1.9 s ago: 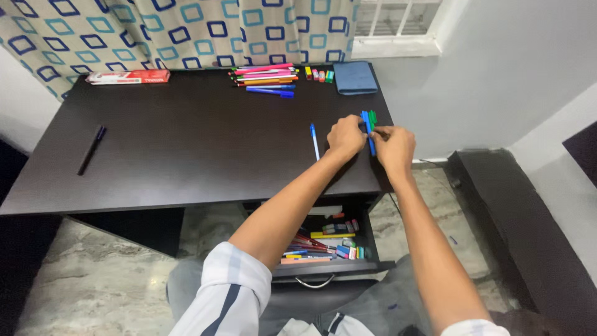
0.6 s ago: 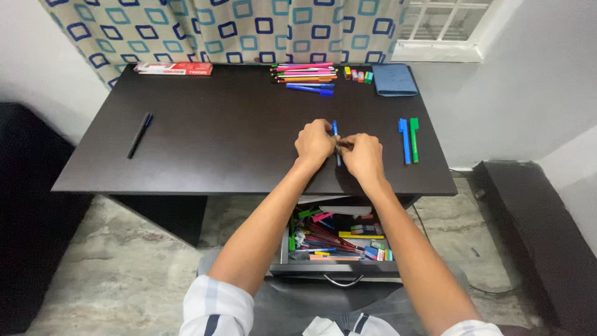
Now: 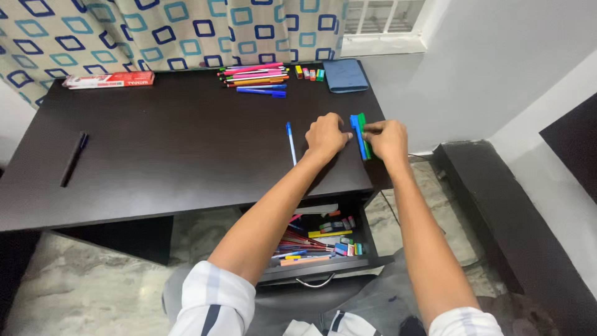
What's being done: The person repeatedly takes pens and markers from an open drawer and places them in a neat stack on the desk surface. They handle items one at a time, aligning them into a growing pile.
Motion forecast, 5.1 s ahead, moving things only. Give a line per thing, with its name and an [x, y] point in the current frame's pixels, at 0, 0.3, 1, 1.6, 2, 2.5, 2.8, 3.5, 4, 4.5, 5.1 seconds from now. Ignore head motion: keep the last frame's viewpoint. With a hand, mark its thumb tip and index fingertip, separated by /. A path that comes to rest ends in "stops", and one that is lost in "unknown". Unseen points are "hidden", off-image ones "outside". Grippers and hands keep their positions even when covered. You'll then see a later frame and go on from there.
light blue pen: [359, 137] [350, 136] [342, 125] [342, 125] [342, 125] [342, 125] [342, 125] [351, 145] [347, 137] stops
dark blue pen: [262, 91] [262, 91] [262, 91] [258, 84] [252, 81] [245, 75] [281, 73] [382, 124] [364, 130] [353, 137] [355, 138]
left hand: [351, 134]/[340, 124] [351, 135]/[339, 125] [321, 110]/[314, 106] [251, 100]/[250, 101] [247, 88]/[246, 89] [238, 77]/[226, 67] [269, 79]/[272, 79] [354, 117]/[348, 112] [339, 120]/[338, 118] [345, 121]/[341, 119] [350, 126]/[342, 121]
right hand: [364, 134]/[367, 125] [353, 136]/[358, 127] [356, 121]/[358, 114] [285, 96]/[285, 82] [276, 86]/[277, 79] [271, 78]/[270, 70] [299, 67]/[298, 56] [392, 104]/[393, 94] [369, 111]/[367, 103] [352, 113]/[354, 104] [360, 128]/[361, 121]

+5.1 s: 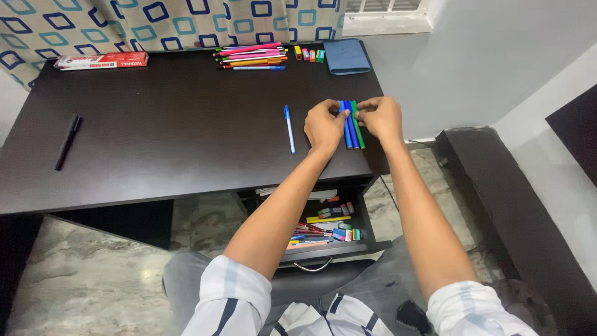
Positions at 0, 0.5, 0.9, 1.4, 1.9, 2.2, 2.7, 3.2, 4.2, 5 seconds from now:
light blue pen: [346, 127] [347, 127] [345, 115] stops
green pen: [358, 126] [358, 127] [357, 114] stops
white pen with blue cap: [259, 68] [259, 68] [259, 68] [259, 68] [263, 68] [260, 66] [266, 70] [311, 78] [299, 117] [294, 128]
left hand: [347, 112]/[339, 107] [348, 111]/[340, 109] [332, 85]/[326, 84] [236, 82]/[233, 81] [237, 72]/[236, 74] [238, 69]/[233, 66] [247, 75]/[247, 71] [297, 106]/[297, 100] [287, 119]/[279, 110] [287, 120]/[281, 114]
right hand: [358, 114]/[359, 107] [360, 116]/[361, 108] [361, 91]/[360, 83] [282, 70]/[280, 61] [280, 70]/[284, 59] [278, 66]/[281, 59] [273, 49]/[275, 47] [308, 71]/[318, 40] [301, 125]/[304, 121] [291, 132]/[295, 131]

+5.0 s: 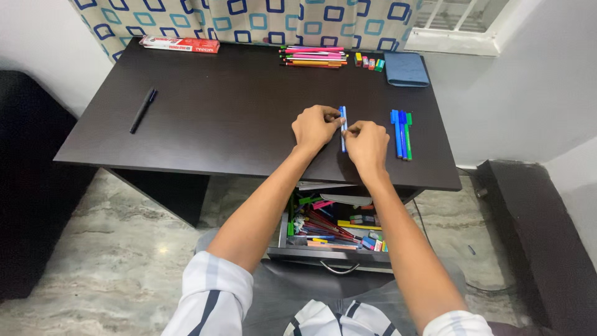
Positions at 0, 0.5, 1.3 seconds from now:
white pen with blue cap: [345, 129] [357, 126] [357, 126]
left hand: [343, 120]/[337, 113] [326, 98]/[324, 94] [304, 57]/[302, 56]
right hand: [345, 131]/[349, 130] [354, 96]/[359, 97] [343, 53]/[348, 49]

